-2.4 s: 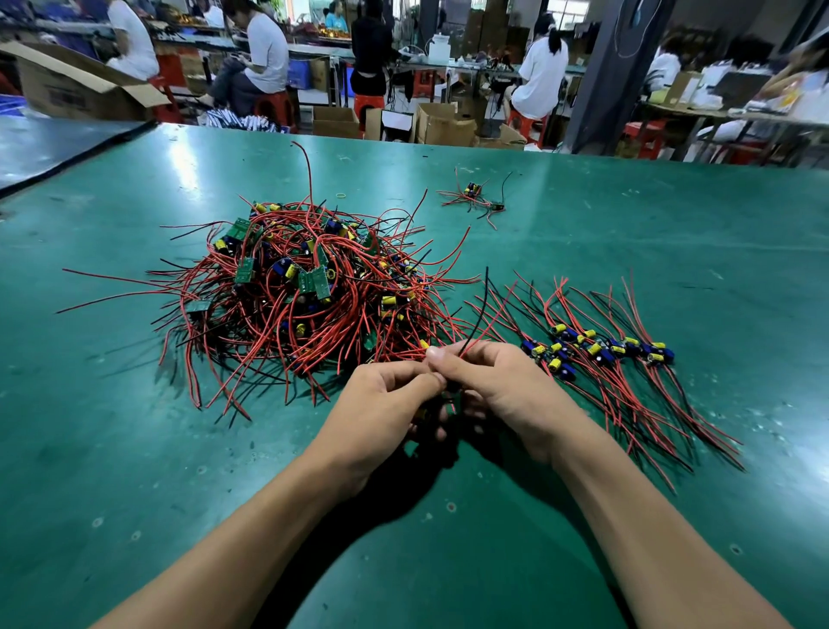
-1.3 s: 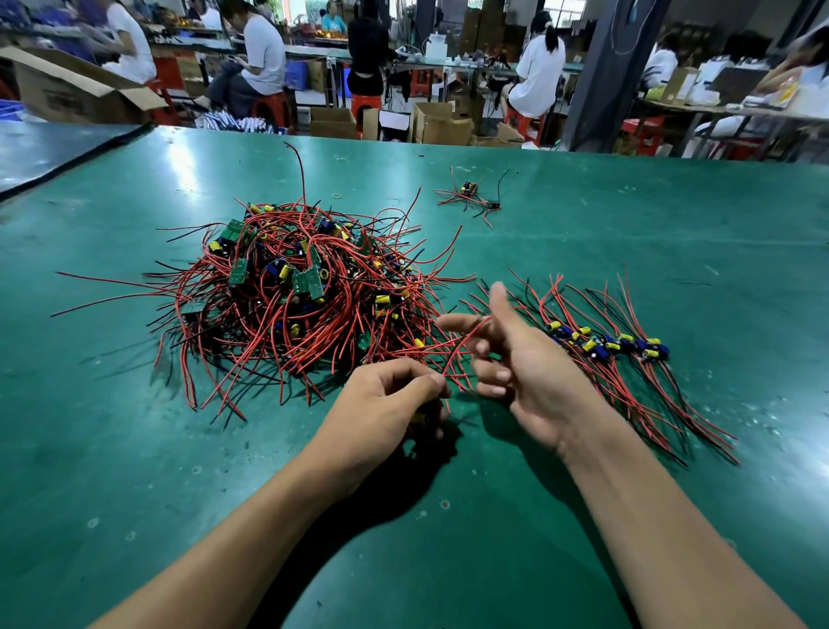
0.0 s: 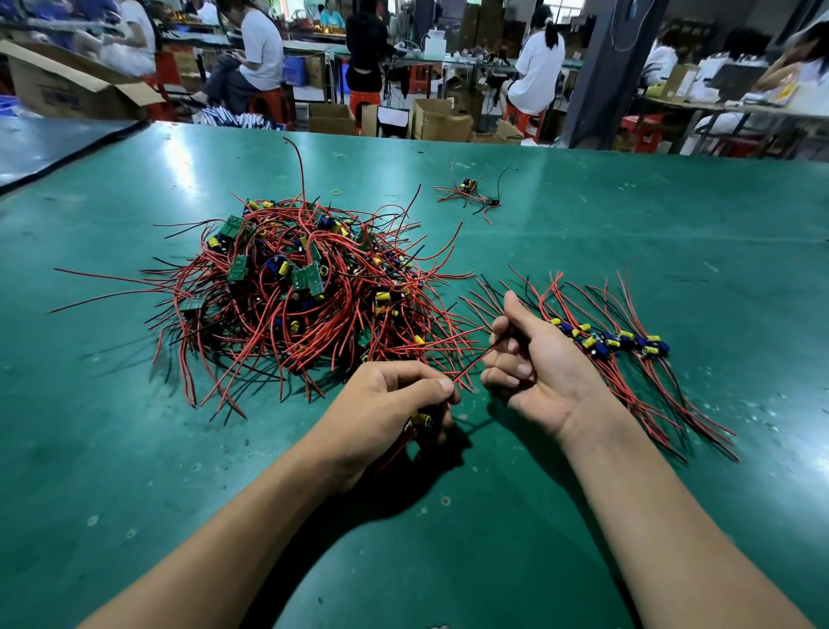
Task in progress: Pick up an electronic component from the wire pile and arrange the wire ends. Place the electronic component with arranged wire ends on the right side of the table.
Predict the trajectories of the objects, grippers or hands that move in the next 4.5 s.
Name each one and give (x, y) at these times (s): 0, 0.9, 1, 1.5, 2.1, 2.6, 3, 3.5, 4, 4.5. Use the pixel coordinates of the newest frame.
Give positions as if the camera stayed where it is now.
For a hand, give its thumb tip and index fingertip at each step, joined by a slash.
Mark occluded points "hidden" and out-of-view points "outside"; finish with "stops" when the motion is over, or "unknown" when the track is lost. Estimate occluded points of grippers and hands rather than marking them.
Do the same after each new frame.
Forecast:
small circuit board with red and black wires: (425, 419) (422, 415) (423, 414) (434, 385) (454, 369) (557, 329) hidden hidden hidden hidden
left hand: (449, 385)/(457, 403) (446, 381)/(454, 397) (448, 381)/(457, 398) (376, 307)/(443, 344) (378, 305)/(434, 322) (387, 356)/(391, 350) (392, 356)/(381, 326) (403, 353)/(402, 355) (427, 349)/(422, 371) (424, 346)/(411, 381)
right hand: (506, 288)/(493, 326) (504, 292)/(476, 301) (503, 294)/(493, 308) (499, 272)/(463, 310) (440, 362)/(455, 336) (534, 330)/(530, 310) (469, 338)/(470, 322) (441, 348)/(443, 352) (453, 333)/(455, 310) (421, 368)/(399, 343)

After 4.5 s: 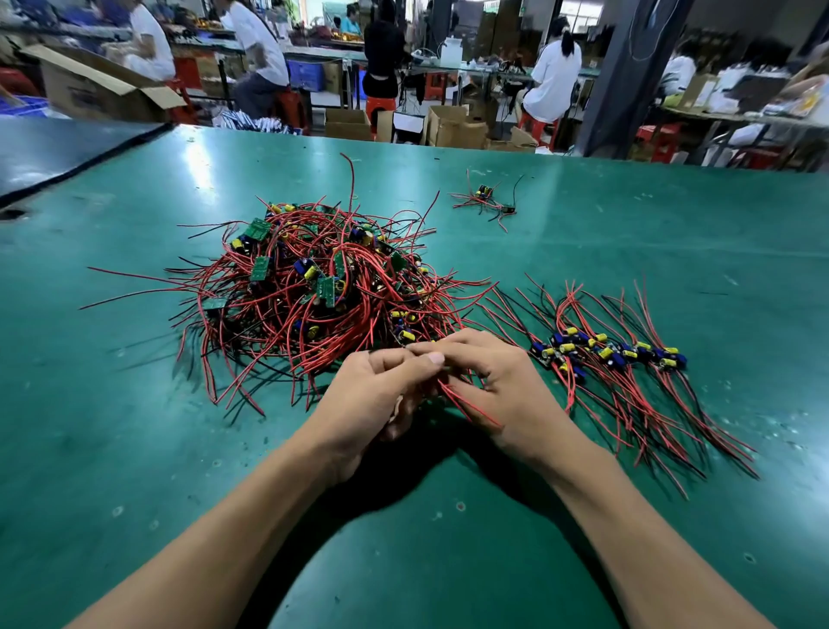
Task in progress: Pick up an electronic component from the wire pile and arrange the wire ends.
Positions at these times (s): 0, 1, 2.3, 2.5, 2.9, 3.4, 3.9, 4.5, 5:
small circuit board with red and black wires: hidden (448, 302) (553, 238) (487, 308) (459, 360) (455, 375) (448, 401) (434, 407) (437, 428)
left hand: (439, 353)/(426, 388) (365, 314)/(357, 276) (380, 330)/(377, 296) (406, 339)/(412, 359) (454, 358)/(464, 363) (454, 375)/(448, 377) (452, 377)/(459, 387) (441, 378)/(453, 383) (457, 401)/(457, 412)
right hand: (435, 374)/(413, 349) (499, 302)/(487, 298) (548, 200)/(511, 220) (477, 287)/(441, 304) (447, 333)/(402, 331) (447, 334)/(429, 340) (444, 332)/(407, 348) (448, 342)/(445, 362) (430, 354)/(409, 364)

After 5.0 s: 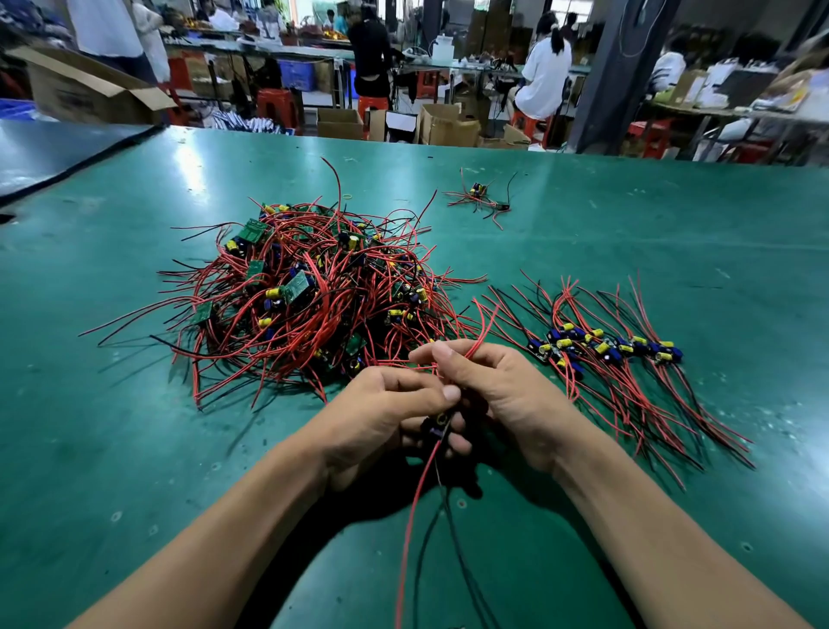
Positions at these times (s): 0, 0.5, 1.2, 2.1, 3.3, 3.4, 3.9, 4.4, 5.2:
small circuit board with red and black wires: (438, 425) (437, 410) (424, 413) (428, 419) (430, 423) (427, 422) (428, 425) (414, 351) (462, 368)
left hand: (457, 397)/(458, 409) (452, 379)/(469, 391) (442, 373)/(451, 380) (448, 376)/(461, 392) (454, 381)/(462, 401) (452, 380)/(460, 401) (459, 393)/(463, 409) (407, 306)/(413, 316) (459, 363)/(460, 367)
right hand: (430, 351)/(409, 362) (441, 332)/(433, 371) (429, 339)/(418, 362) (453, 324)/(427, 357) (489, 307)/(451, 342) (495, 303)/(454, 334) (518, 295)/(482, 336) (391, 405)/(425, 404) (456, 341)/(463, 373)

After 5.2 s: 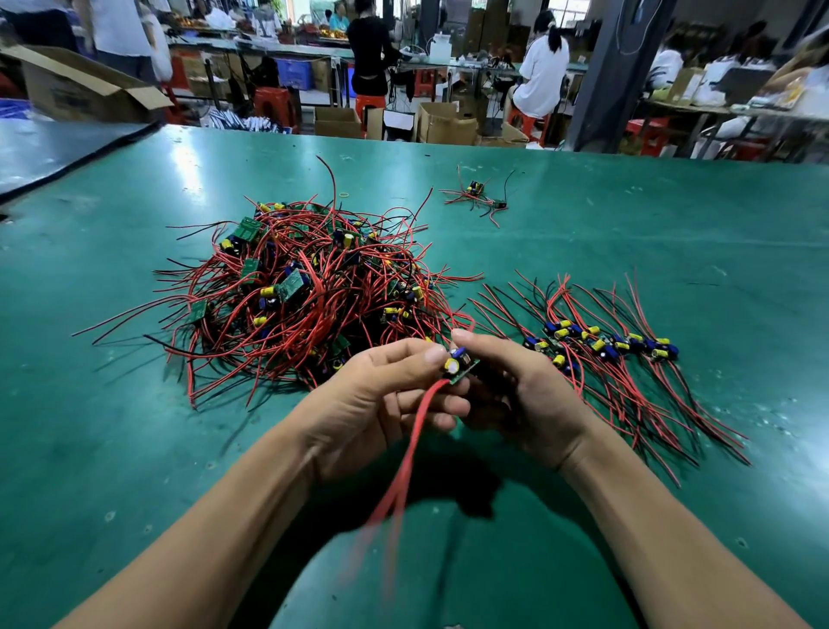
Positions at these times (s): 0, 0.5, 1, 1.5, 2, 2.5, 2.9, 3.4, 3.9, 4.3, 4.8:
small circuit board with red and black wires: (457, 364) (457, 391) (442, 403) (421, 404) (424, 412) (418, 415) (427, 423) (422, 427) (423, 419) (425, 423) (441, 395)
left hand: (454, 360)/(455, 363) (453, 395)/(471, 382) (457, 378)/(468, 383) (446, 381)/(457, 386) (449, 388)/(461, 398) (442, 377)/(449, 392) (456, 386)/(460, 405) (450, 387)/(453, 405) (450, 379)/(457, 395) (457, 390)/(460, 406) (408, 321)/(459, 365)
right hand: (451, 338)/(459, 370) (436, 339)/(450, 346) (435, 348)/(450, 350) (437, 330)/(411, 355) (495, 299)/(455, 327) (431, 336)/(412, 366) (498, 306)/(465, 331) (504, 298)/(461, 307) (449, 322)/(423, 357) (511, 301)/(467, 332) (499, 286)/(459, 336)

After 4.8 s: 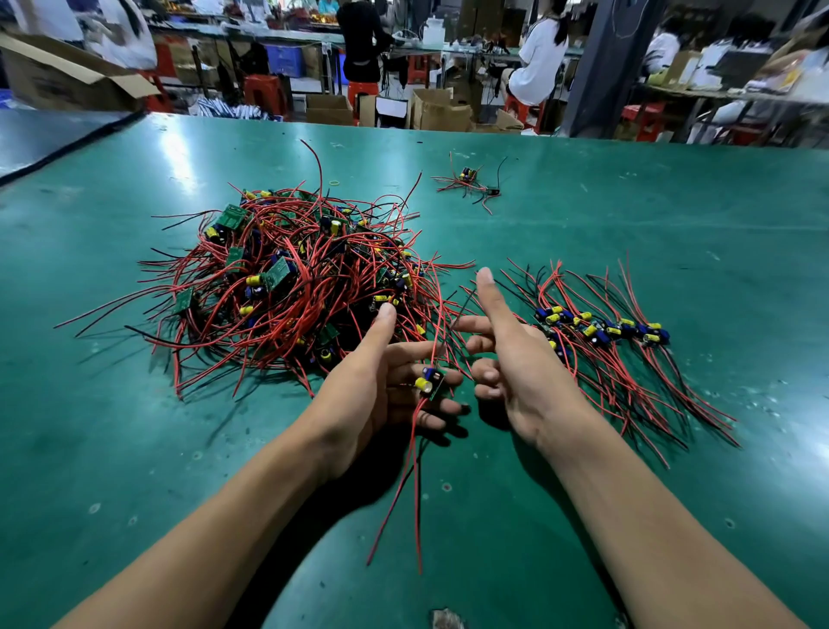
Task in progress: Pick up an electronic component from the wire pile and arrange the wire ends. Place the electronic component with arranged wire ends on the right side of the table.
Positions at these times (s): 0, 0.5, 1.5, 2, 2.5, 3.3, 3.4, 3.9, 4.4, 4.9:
small circuit board with red and black wires: (430, 381) (429, 366) (532, 332) hidden hidden hidden hidden hidden hidden hidden
left hand: (395, 306)/(448, 352) (366, 295)/(443, 331) (410, 356)/(417, 359) (412, 359)/(421, 364) (437, 385)/(443, 374) (447, 388)/(472, 362) (441, 387)/(465, 360) (407, 357)/(416, 351) (428, 343)/(423, 336) (354, 293)/(401, 297)
right hand: (487, 269)/(449, 322) (408, 339)/(443, 320) (504, 333)/(542, 297) (537, 314)/(562, 297) (433, 339)/(427, 326) (440, 368)/(436, 361) (451, 338)/(449, 344) (473, 319)/(476, 328) (431, 353)/(433, 349) (482, 293)/(479, 296)

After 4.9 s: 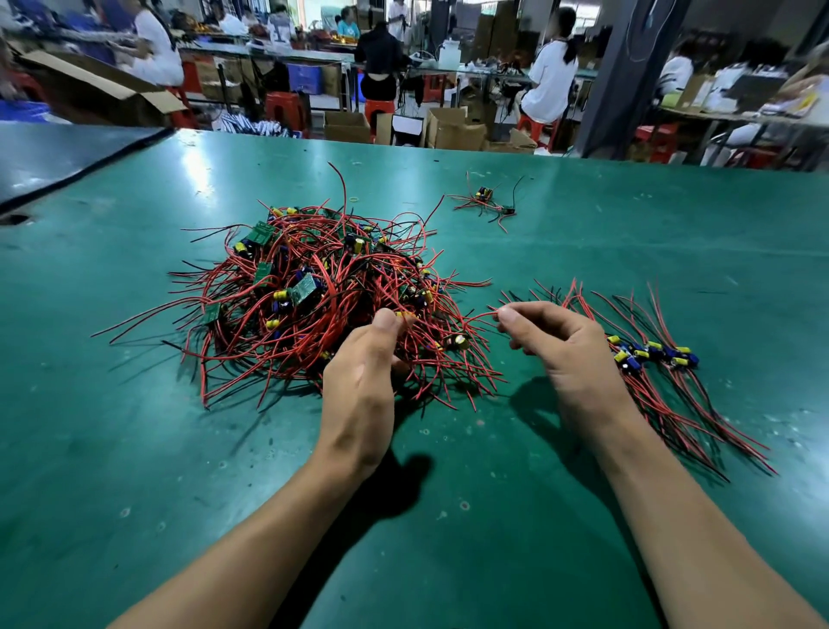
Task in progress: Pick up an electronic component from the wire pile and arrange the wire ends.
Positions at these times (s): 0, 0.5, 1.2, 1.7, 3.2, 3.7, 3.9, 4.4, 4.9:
small circuit board with red and black wires: (456, 341) (443, 383) (435, 384) (450, 370) (451, 407) (445, 417) (446, 425) (443, 423) (434, 418)
left hand: (378, 314)/(420, 317) (435, 352)/(447, 357) (440, 349)/(437, 360) (448, 357)/(434, 360) (454, 378)/(460, 381) (464, 381)/(481, 372) (463, 394)/(480, 401) (462, 393)/(465, 404) (454, 389)/(459, 400)
right hand: (500, 315)/(497, 318) (496, 335)/(485, 343) (434, 364)/(430, 355) (467, 329)/(450, 345) (458, 343)/(446, 349) (429, 356)/(419, 382) (439, 349)/(422, 381) (469, 327)/(458, 355) (438, 351)/(437, 373)

